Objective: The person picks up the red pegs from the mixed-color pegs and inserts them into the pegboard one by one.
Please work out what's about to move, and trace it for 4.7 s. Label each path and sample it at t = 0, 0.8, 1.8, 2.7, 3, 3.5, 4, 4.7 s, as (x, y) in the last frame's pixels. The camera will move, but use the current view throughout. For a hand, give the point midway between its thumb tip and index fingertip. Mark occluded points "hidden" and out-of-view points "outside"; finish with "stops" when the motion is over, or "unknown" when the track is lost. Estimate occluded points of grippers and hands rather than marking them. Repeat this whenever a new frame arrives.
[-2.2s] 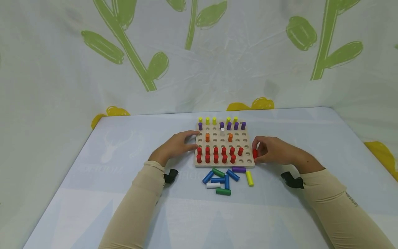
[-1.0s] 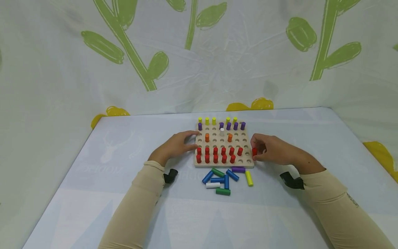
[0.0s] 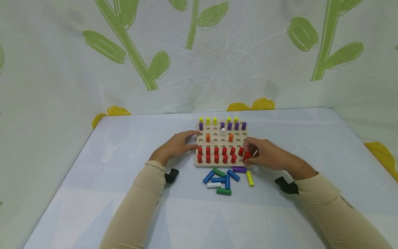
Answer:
right hand: (244, 160) (242, 161) (240, 162) (255, 148) (259, 145) stops

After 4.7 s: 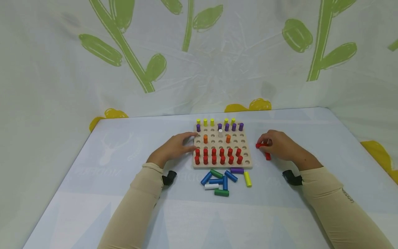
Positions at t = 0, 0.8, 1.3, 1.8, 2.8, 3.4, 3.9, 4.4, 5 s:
red cylindrical peg: (261, 145) (255, 142) (252, 147) (250, 149) (247, 151) stops
right hand: (258, 148) (252, 145) (250, 146) (248, 149) (246, 152) (246, 154) (247, 153) (253, 147) (267, 148)

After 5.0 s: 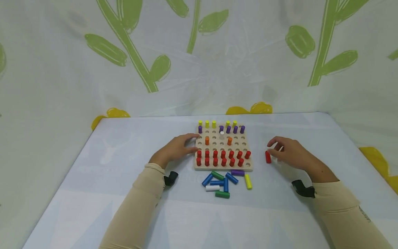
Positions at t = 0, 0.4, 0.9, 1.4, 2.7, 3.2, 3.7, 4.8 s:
red cylindrical peg: (268, 157) (268, 157) (267, 156) (267, 155) (257, 158) (253, 160) stops
right hand: (267, 151) (266, 154) (265, 156) (265, 158) (254, 160) (250, 162) (249, 163) (247, 164)

